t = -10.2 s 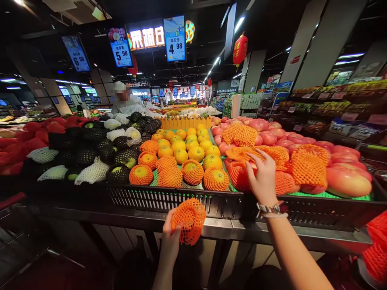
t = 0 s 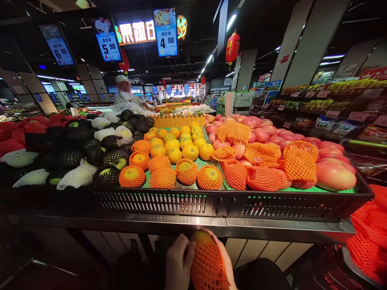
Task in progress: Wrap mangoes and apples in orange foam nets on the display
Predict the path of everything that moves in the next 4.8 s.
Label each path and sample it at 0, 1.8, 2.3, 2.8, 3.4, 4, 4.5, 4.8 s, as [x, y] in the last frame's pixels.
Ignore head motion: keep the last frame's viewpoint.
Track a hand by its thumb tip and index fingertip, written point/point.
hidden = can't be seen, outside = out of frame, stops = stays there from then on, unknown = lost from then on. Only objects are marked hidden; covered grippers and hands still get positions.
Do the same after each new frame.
orange foam net: [207, 266] [185, 250] [199, 255] [203, 248] [198, 158] [204, 161] stops
round yellow-orange fruit: [204, 248] hidden [198, 254] [202, 246] [198, 157] [204, 160] stops
orange foam net: [224, 153] [224, 153] [224, 153] [224, 153] [224, 153] [221, 150] [192, 237] [194, 253]
right hand: [213, 236]/[204, 231] [203, 244]/[207, 246] [216, 243]/[198, 229] unknown

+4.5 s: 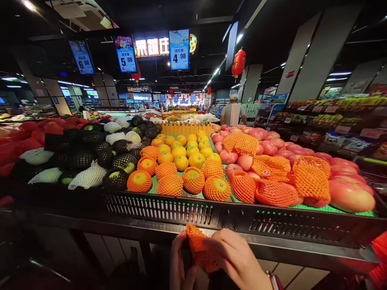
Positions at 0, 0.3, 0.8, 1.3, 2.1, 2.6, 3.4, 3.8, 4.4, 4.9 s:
orange foam net: [202, 248] [203, 265] [187, 248] [195, 263] [179, 254] [173, 250] [165, 245] [187, 242] [181, 258] [180, 237]
round yellow-orange fruit: [197, 160] [197, 160] [197, 160] [197, 160] [197, 160] [179, 160] [196, 204] [209, 236] [197, 254] [180, 238]
left hand: [188, 263]/[182, 238] [191, 256]/[191, 248] [171, 242]/[174, 241] [168, 254]/[182, 249] unknown
right hand: [212, 250]/[200, 245] [204, 249]/[198, 245] [206, 253]/[200, 255] [198, 268]/[191, 259] [193, 248]/[188, 237] [179, 168]/[177, 157] [193, 216]/[198, 187] [207, 258]/[208, 219] [212, 278]/[201, 233] [197, 263]/[187, 240]

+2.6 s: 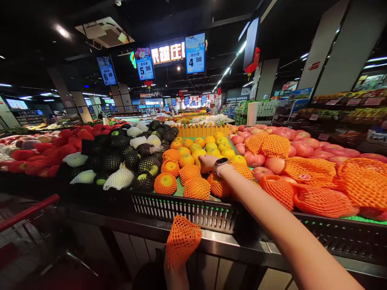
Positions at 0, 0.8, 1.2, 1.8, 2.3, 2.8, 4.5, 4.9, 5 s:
orange foam net: [211, 256] [200, 249] [225, 247] [222, 263] [214, 242] [217, 259] [204, 153] [206, 161] [207, 164]
round yellow-orange fruit: [201, 162] [232, 209] [249, 244] [238, 263] [213, 243] [213, 250] [203, 153] [205, 161] [205, 163]
right hand: [203, 170]/[199, 159] [236, 221]/[233, 190] [252, 269]/[247, 225] outside/[237, 240] [236, 272]/[220, 246] [221, 282]/[215, 248] [303, 234]/[291, 225] [318, 168]/[315, 161] [317, 163]/[320, 158]

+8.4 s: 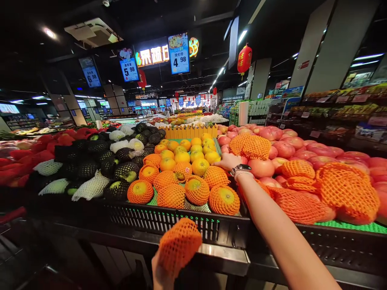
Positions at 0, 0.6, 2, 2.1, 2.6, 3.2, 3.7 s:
orange foam net: [180, 244] hidden [200, 155] [202, 158] [194, 150] [197, 150] [197, 151]
round yellow-orange fruit: [213, 158] [232, 136] [208, 151] [205, 154] [195, 149] [198, 149] [198, 150]

